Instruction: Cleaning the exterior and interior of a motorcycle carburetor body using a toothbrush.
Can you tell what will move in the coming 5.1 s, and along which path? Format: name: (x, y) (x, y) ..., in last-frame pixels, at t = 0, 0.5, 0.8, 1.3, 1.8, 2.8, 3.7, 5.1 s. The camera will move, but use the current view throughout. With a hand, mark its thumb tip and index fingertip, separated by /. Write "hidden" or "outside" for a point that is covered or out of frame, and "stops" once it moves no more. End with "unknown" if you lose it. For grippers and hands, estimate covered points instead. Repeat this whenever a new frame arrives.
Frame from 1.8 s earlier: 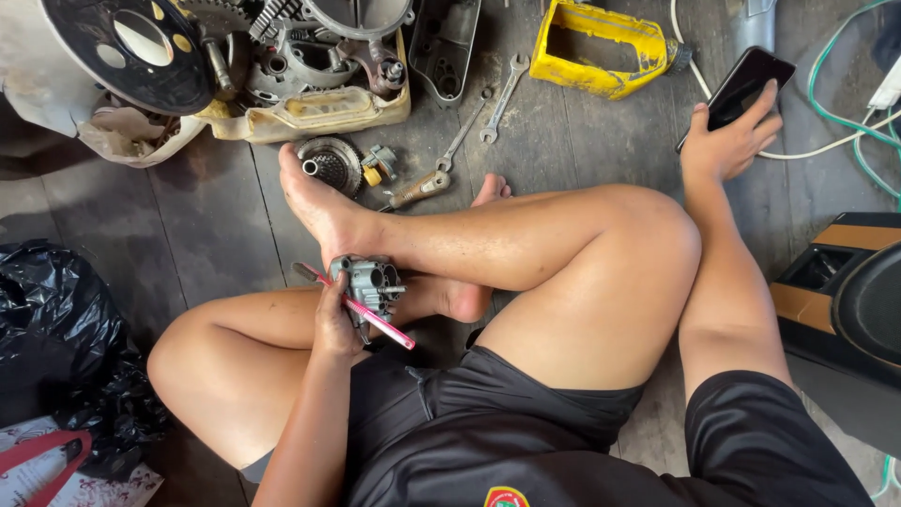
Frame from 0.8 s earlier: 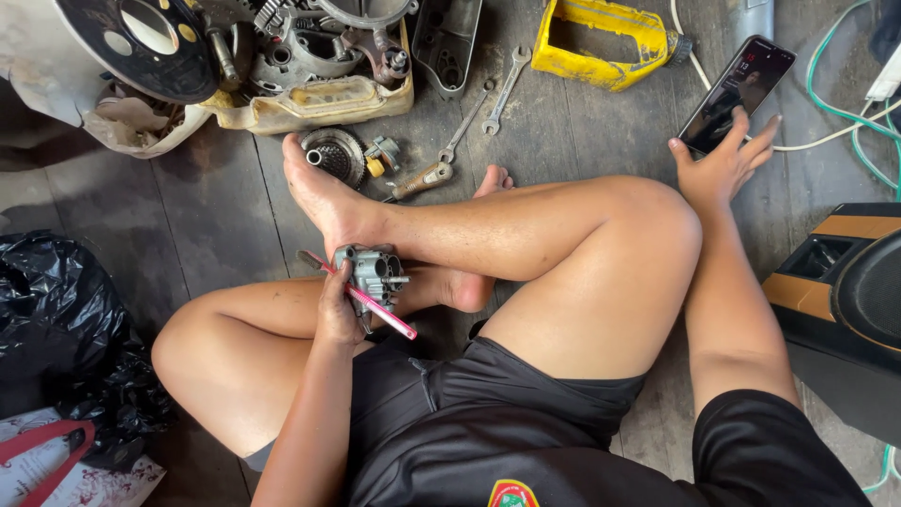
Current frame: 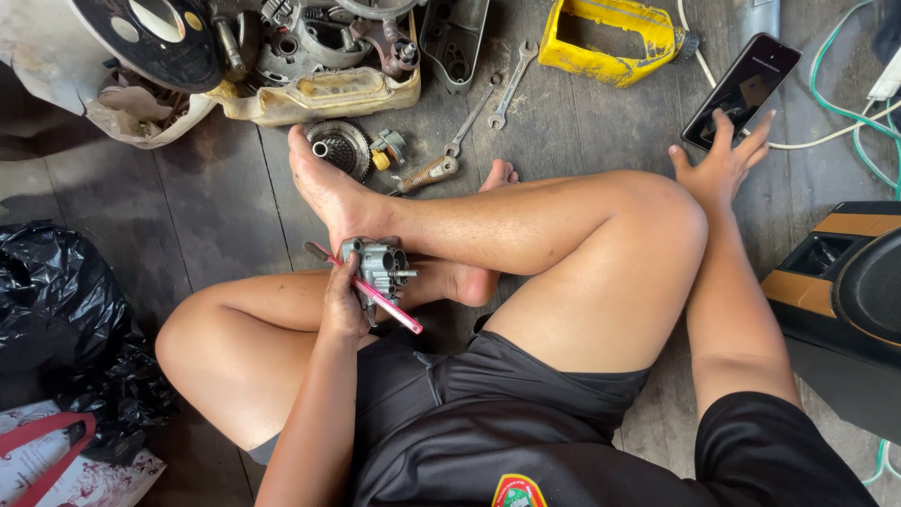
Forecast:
left hand: (349, 257)/(364, 246) (342, 253)/(367, 243) (348, 252)/(367, 243) (348, 250)/(371, 240) (345, 252)/(373, 241) (345, 252)/(374, 241) (350, 248)/(381, 236) (358, 247)/(362, 235)
right hand: (677, 153)/(715, 112) (675, 160)/(740, 131) (678, 164)/(744, 122) (675, 160)/(739, 108) (674, 136)/(754, 82) (678, 130)/(756, 93) (671, 163)/(731, 125) (668, 159)/(736, 119)

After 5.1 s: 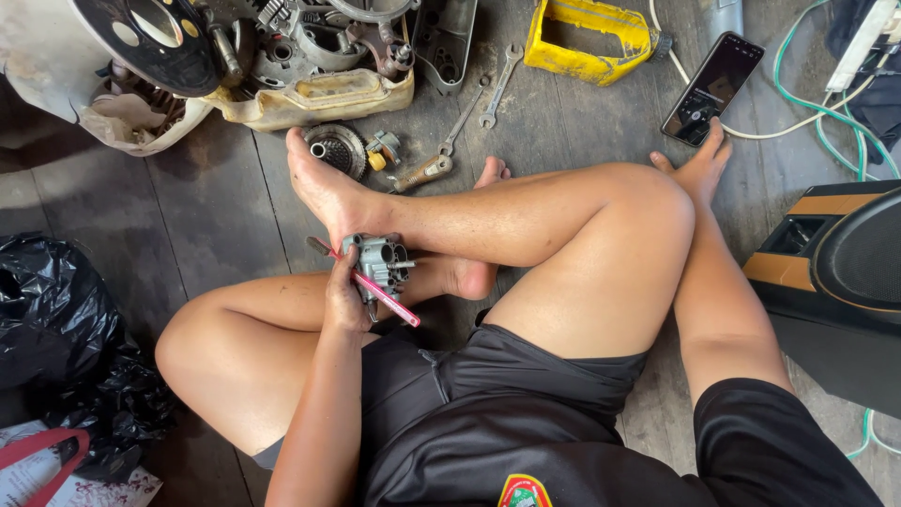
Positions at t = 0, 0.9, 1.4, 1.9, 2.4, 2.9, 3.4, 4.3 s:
gray metal carburetor body: (379, 265) (380, 265) (380, 263) (380, 265) (383, 261) (400, 261) (392, 258) (344, 253)
pink-red toothbrush: (367, 283) (366, 288) (366, 285) (366, 286) (371, 282) (386, 278) (386, 278) (409, 260)
left hand: (355, 247)/(358, 235) (347, 254)/(362, 245) (348, 252)/(364, 242) (350, 252)/(365, 241) (353, 248)/(369, 238) (376, 248)/(378, 233) (380, 252)/(367, 224) (303, 256)/(315, 228)
right hand: (654, 157)/(717, 117) (706, 77)/(763, 76) (704, 77)/(763, 75) (706, 73)/(768, 72) (705, 79)/(772, 49) (428, 345)/(409, 311) (410, 298)/(408, 282) (432, 276)/(406, 261)

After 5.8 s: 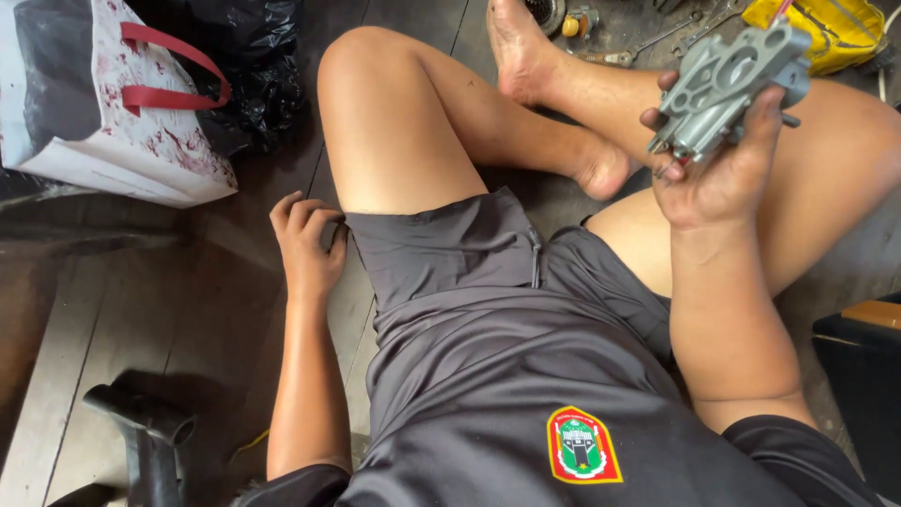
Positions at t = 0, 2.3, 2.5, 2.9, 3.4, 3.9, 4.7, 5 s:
gray metal carburetor body: (725, 87) (836, 211) (812, 141) (716, 12) outside outside outside outside
pink-red toothbrush: (779, 14) (826, 258) (809, 167) (778, 6) (709, 40) outside (789, 51) outside
left hand: (341, 229)/(340, 216) (824, 267)/(806, 211) unknown
right hand: (778, 101)/(717, 50) outside/(861, 159) (880, 144)/(842, 117) (752, 28)/(743, 7) (720, 37)/(697, 34) (747, 35)/outside (768, 76)/(782, 40) (830, 9)/outside

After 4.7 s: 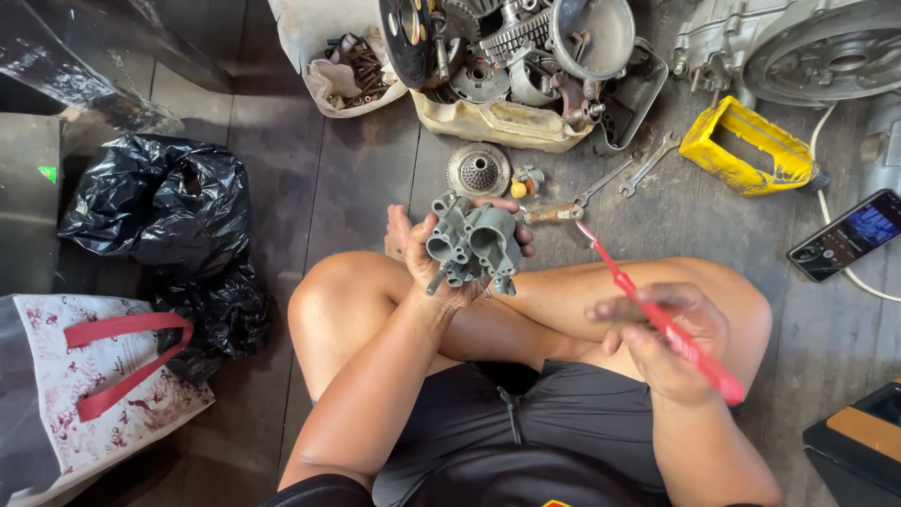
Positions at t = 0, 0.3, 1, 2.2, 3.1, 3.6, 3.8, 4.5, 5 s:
gray metal carburetor body: (474, 242) (481, 230) (473, 239) (488, 241) (495, 259) (497, 264) (493, 265) (500, 271) (503, 277)
pink-red toothbrush: (648, 307) (650, 314) (552, 308) (560, 306) (551, 308) (561, 318) (567, 337) (553, 294) (546, 306)
left hand: (427, 216)/(515, 200) (440, 215)/(503, 189) (456, 240)/(495, 192) (480, 243)/(507, 205) (480, 230)/(508, 224) (486, 232)/(519, 225) (482, 229)/(521, 220) (499, 273)/(537, 235) (510, 273)/(539, 232)
right hand: (636, 330)/(639, 297) (650, 334)/(652, 313) (547, 319)/(554, 307) (557, 329)/(557, 315) (544, 348)/(545, 323) (551, 345)/(552, 323) (553, 353)/(551, 330) (549, 323)/(537, 306) (554, 336)/(532, 323)

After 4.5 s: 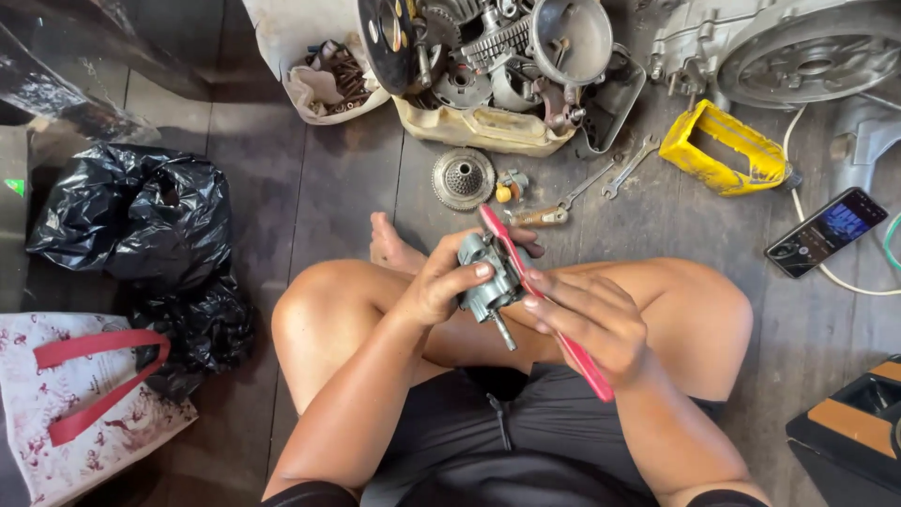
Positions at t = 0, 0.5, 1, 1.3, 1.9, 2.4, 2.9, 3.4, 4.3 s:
gray metal carburetor body: (489, 275) (492, 281) (475, 273) (476, 274) (491, 287) (492, 287) (489, 282) (469, 262) (445, 252)
pink-red toothbrush: (541, 297) (534, 309) (565, 314) (566, 337) (554, 334) (557, 334) (565, 359) (592, 359) (565, 260)
left hand: (487, 278)/(524, 238) (498, 277)/(526, 235) (458, 269)/(502, 208) (464, 279)/(495, 196) (487, 285)/(494, 188) (486, 287)/(495, 189) (476, 275)/(502, 199) (443, 241)/(497, 217) (401, 236)/(399, 252)
right hand: (537, 326)/(525, 310) (542, 338)/(520, 326) (571, 331)/(546, 311) (557, 359)/(535, 339) (548, 365)/(537, 337) (547, 351)/(544, 340) (558, 377)/(550, 353) (577, 354)/(562, 341) (559, 309)/(565, 286)

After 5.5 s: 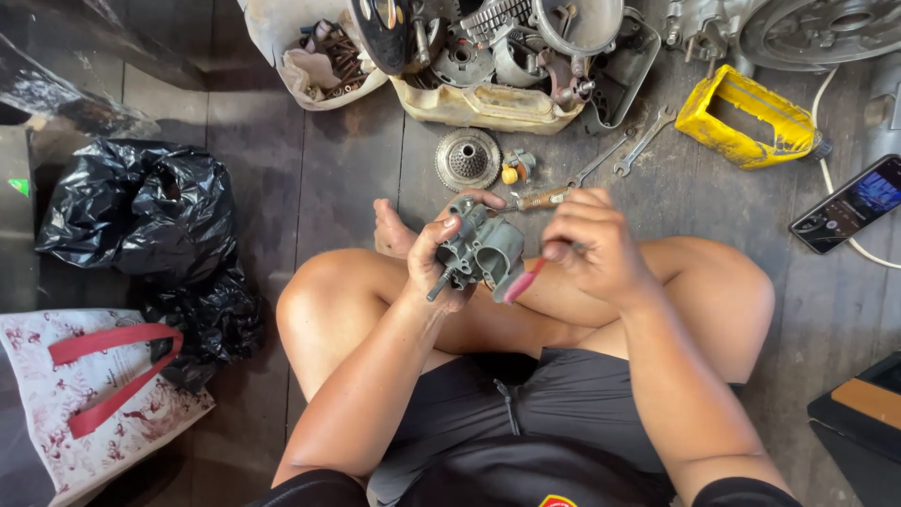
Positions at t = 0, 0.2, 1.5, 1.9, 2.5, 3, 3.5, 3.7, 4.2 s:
gray metal carburetor body: (479, 248) (480, 253) (502, 267) (490, 270) (465, 247) (468, 227) (454, 213) (453, 214) (437, 214)
pink-red toothbrush: (546, 259) (565, 243) (564, 253) (554, 264) (556, 243) (558, 226) (541, 249) (518, 260) (542, 236)
left hand: (452, 227)/(499, 204) (453, 233)/(503, 209) (517, 265)/(526, 244) (482, 247)/(513, 243) (408, 206)/(461, 192) (401, 213)/(422, 177) (424, 213)/(416, 180) (462, 218)/(422, 177) (443, 204)/(416, 189)
right hand: (550, 237)/(553, 242) (562, 231)/(565, 236) (560, 241)/(572, 252) (560, 236)/(567, 249) (547, 240)/(552, 258) (547, 227)/(555, 239) (535, 242)/(546, 247) (522, 246)/(536, 248) (534, 232)/(558, 235)

